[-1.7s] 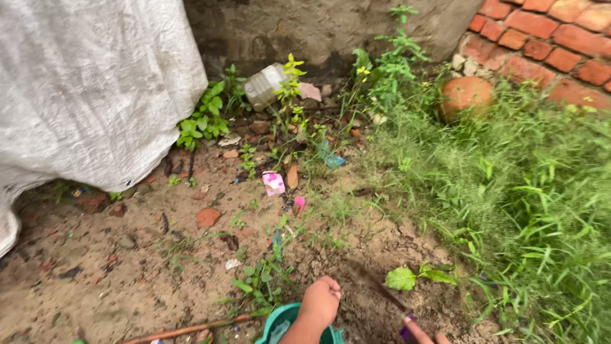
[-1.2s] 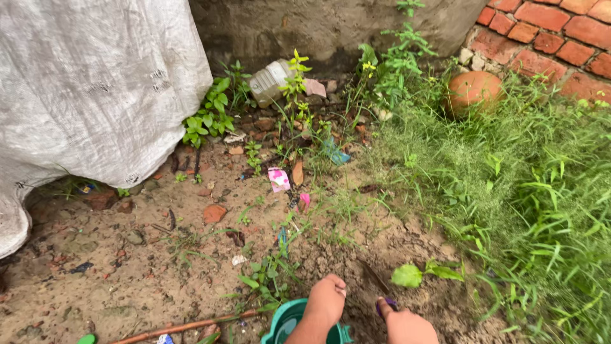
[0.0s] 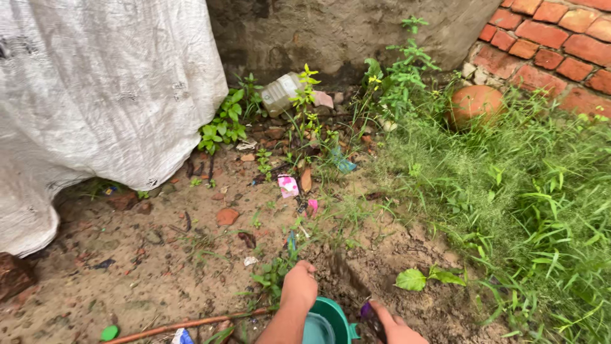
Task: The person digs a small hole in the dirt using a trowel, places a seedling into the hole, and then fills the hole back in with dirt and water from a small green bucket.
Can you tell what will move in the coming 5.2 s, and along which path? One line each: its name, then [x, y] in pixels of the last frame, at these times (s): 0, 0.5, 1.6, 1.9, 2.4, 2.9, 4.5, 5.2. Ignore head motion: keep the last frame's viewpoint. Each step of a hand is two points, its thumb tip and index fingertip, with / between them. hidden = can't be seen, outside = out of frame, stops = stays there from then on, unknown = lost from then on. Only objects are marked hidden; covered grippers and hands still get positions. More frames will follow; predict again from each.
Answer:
trowel with purple-collared dark handle: [367, 308] [368, 325] [375, 323] stops
small green plastic bucket: [322, 327] [322, 327] [322, 327] [322, 327] [322, 327] [322, 327] [374, 255] [384, 259]
left hand: [308, 275]/[310, 271] [316, 285]/[318, 275] [320, 314]/[324, 317] [318, 335]/[318, 334] [324, 321]/[327, 317] [294, 302]/[294, 295] [351, 242]/[355, 230] [378, 242]/[382, 235]
right hand: [370, 340]/[374, 301] outside/[370, 309] [328, 340]/[324, 338] outside/[331, 333] outside/[353, 310] [370, 306]/[377, 305] [488, 222]/[502, 219] [404, 283]/[391, 272]

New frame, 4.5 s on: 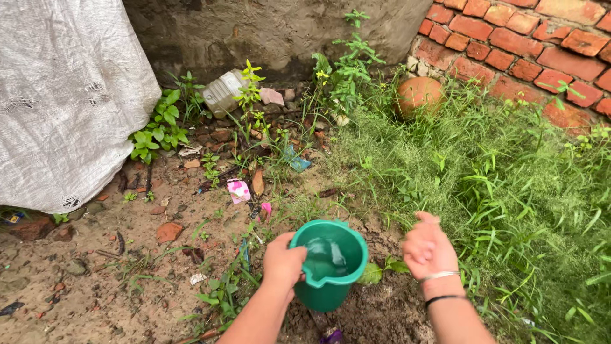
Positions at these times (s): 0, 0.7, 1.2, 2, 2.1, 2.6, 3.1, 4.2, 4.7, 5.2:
trowel with purple-collared dark handle: [329, 334] [329, 334] [329, 334] [329, 334] [329, 334] [326, 330] [328, 319] [362, 293] [441, 294] [504, 288]
small green plastic bucket: [327, 263] [338, 266] [287, 277] [262, 330] [252, 324] stops
left hand: [304, 250]/[308, 235] [331, 248]/[335, 239] [261, 271]/[264, 252] [240, 312]/[230, 291] [253, 303]/[242, 266] [305, 298]/[300, 266] [294, 287]/[295, 270] [348, 309]/[347, 275] [399, 296]/[397, 274] [441, 305]/[441, 267]
right hand: [439, 214]/[451, 211] [365, 282]/[351, 273] [415, 203]/[416, 196] [329, 272]/[334, 257] [334, 328]/[333, 301] outside/[350, 331] [338, 343]/[349, 328] [344, 294]/[346, 277] [400, 304]/[400, 285] [437, 303]/[441, 288]

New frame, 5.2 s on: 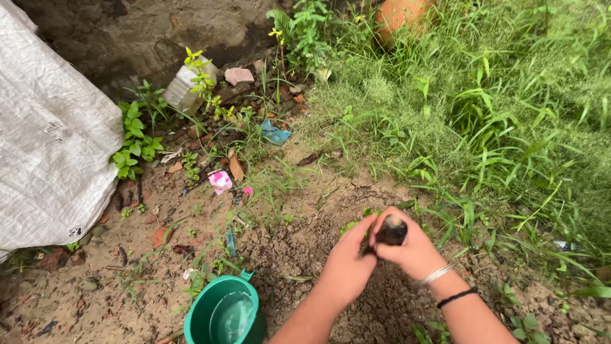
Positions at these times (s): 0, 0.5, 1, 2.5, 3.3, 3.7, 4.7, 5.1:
trowel with purple-collared dark handle: [387, 233] [391, 242] [408, 243] [315, 276] [324, 275] [334, 273] [301, 301] [325, 319]
left hand: [372, 257]/[371, 216] [397, 259]/[387, 226] [413, 256]/[405, 227] [312, 296]/[314, 262] [333, 282]/[324, 263] [337, 278]/[331, 256] [310, 306]/[296, 291] [333, 328]/[316, 314]
right hand: [377, 254]/[379, 238] [385, 253]/[375, 231] [392, 250]/[386, 232] [310, 276]/[313, 261] [320, 273]/[322, 263] [329, 275]/[331, 259] [310, 300]/[303, 281] [329, 323]/[317, 299]

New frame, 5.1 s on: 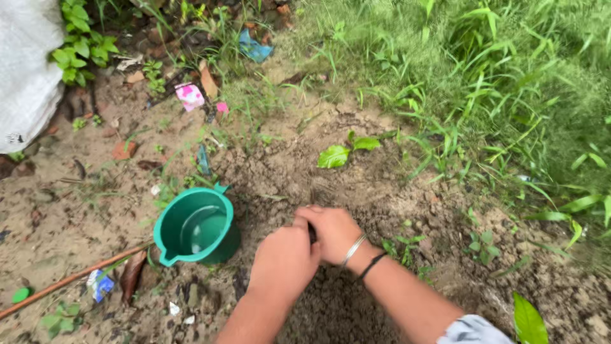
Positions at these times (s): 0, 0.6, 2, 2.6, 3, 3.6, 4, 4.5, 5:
trowel with purple-collared dark handle: [311, 232] [375, 221] [414, 169] [425, 163] [431, 154] [371, 188] [330, 175] [255, 169] [290, 196]
left hand: [317, 243]/[300, 231] [380, 236]/[361, 222] [409, 200]/[391, 188] [378, 190]/[369, 183] [347, 166]/[338, 156] [278, 163]/[268, 151] [291, 167]/[290, 170] [254, 151]/[260, 163] [265, 164]/[265, 168]
right hand: [311, 240]/[301, 219] [364, 230]/[355, 211] [404, 173]/[420, 161] [427, 167]/[436, 156] [431, 158]/[440, 147] [377, 178]/[381, 169] [320, 174]/[336, 169] [276, 175]/[286, 173] [290, 207]/[306, 206]

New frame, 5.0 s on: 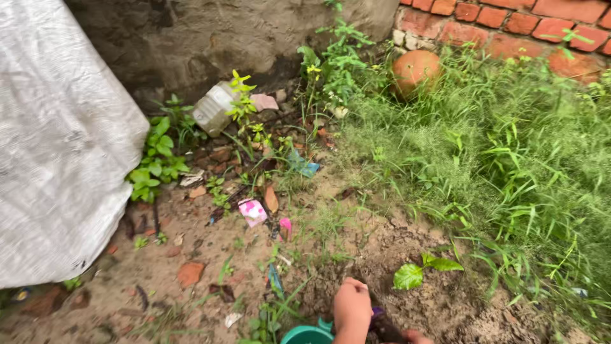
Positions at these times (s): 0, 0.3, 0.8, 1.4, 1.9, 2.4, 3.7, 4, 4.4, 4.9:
trowel with purple-collared dark handle: [377, 315] [399, 288] [383, 293] [386, 307] [394, 299] [389, 285] [376, 292] [376, 267] [365, 260] [367, 271]
left hand: [362, 284]/[359, 288] [347, 278]/[344, 271] [341, 270]/[341, 263] [346, 271]/[347, 267] [325, 273]/[326, 271] [331, 265]/[331, 265] [342, 263]/[342, 261] [330, 262]/[330, 261] [315, 263]/[314, 262] [327, 261]/[324, 260]
right hand: [384, 330]/[394, 327] [403, 314]/[409, 296] [401, 327]/[397, 292] [403, 342]/[393, 302] [401, 326]/[401, 292] [394, 313]/[401, 283] [392, 312]/[388, 279] [387, 303]/[388, 267] [375, 296]/[377, 253] [379, 300]/[377, 266]

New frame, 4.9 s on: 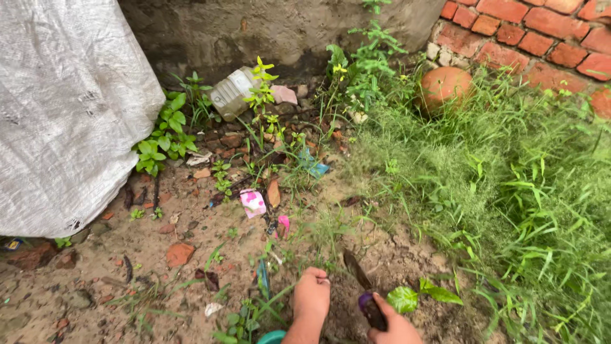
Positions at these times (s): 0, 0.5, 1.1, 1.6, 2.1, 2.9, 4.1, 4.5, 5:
trowel with purple-collared dark handle: [367, 299] [413, 289] [387, 301] [386, 303] [388, 289] [396, 288] [365, 280] [379, 278] [396, 287]
left hand: [325, 281]/[322, 278] [356, 288]/[351, 283] [350, 283]/[344, 279] [342, 281]/[337, 277] [335, 279]/[332, 276] [349, 279]/[344, 274] [320, 280]/[324, 275] [330, 285]/[335, 279] [343, 281]/[344, 275]
right hand: [375, 333]/[378, 295] [411, 300]/[416, 291] [388, 333]/[395, 299] [398, 335]/[396, 300] [387, 319]/[402, 290] [402, 320]/[405, 287] [370, 307]/[374, 275] [387, 309]/[391, 277] [387, 310]/[402, 284]

